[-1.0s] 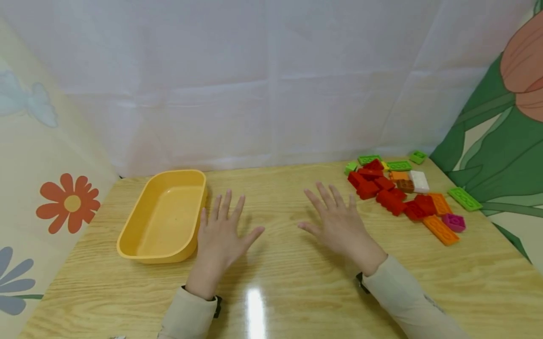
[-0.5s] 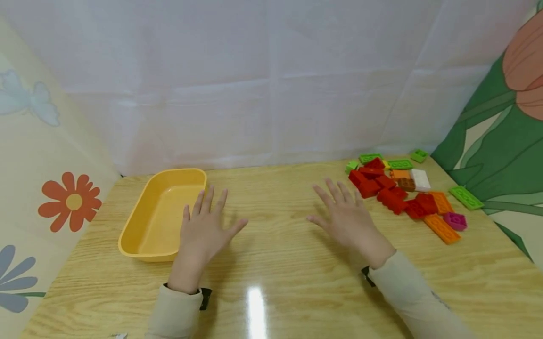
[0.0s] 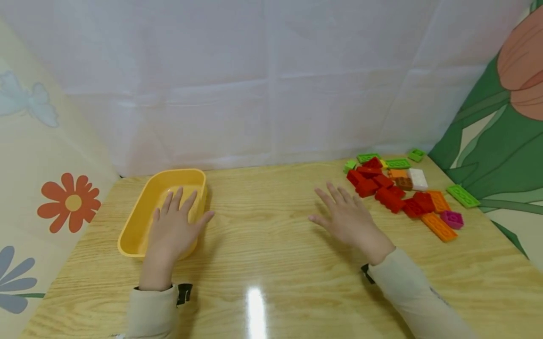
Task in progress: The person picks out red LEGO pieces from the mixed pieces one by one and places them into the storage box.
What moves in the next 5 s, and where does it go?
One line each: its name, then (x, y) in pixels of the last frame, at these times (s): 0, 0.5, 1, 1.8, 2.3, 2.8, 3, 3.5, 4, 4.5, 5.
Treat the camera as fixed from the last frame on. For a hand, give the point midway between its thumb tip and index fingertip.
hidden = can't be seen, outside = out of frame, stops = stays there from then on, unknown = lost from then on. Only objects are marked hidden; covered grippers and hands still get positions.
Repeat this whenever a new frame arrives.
yellow plastic storage box: (164, 214) (164, 214) (168, 214) (190, 211) (202, 208) (220, 206) (228, 206) (246, 205) (265, 205) (271, 206) (272, 205)
left hand: (215, 202) (171, 203) (149, 213) (164, 215) (176, 209) (193, 207) (201, 207) (220, 207) (240, 208) (248, 211) (247, 209)

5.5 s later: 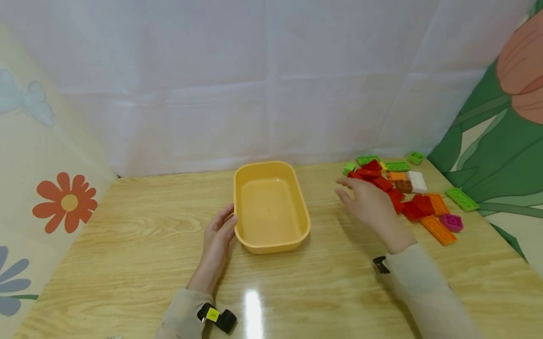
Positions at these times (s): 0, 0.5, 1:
right hand: (347, 185) (372, 176) (369, 190)

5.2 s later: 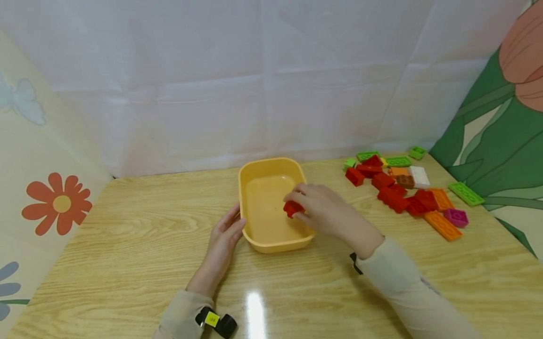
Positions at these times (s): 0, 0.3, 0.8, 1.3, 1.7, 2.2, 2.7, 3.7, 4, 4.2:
short red LEGO brick: (293, 208) (293, 214) (292, 220) (292, 224) stops
right hand: (301, 211) (302, 217) (300, 223) (299, 226) (300, 227) (299, 213) (321, 193) (362, 183) (369, 184) (377, 184)

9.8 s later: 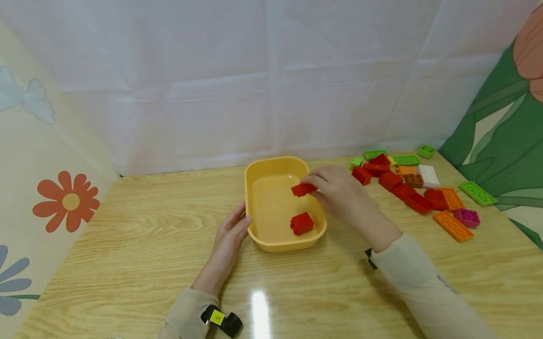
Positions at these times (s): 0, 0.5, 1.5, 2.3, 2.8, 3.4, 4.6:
long red LEGO brick: (305, 189) (295, 203) (296, 208) (294, 213) stops
right hand: (318, 189) (307, 204) (307, 208) (311, 208) (310, 208) (309, 207) (327, 188)

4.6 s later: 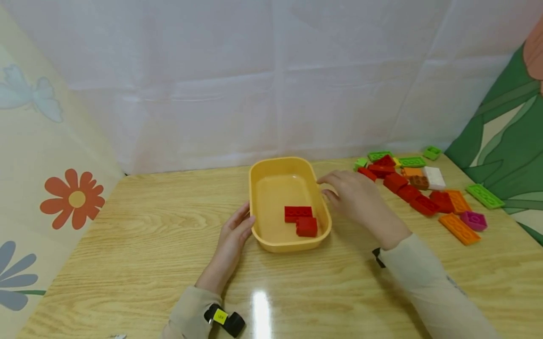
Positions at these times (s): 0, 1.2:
right hand: (332, 189) (382, 184)

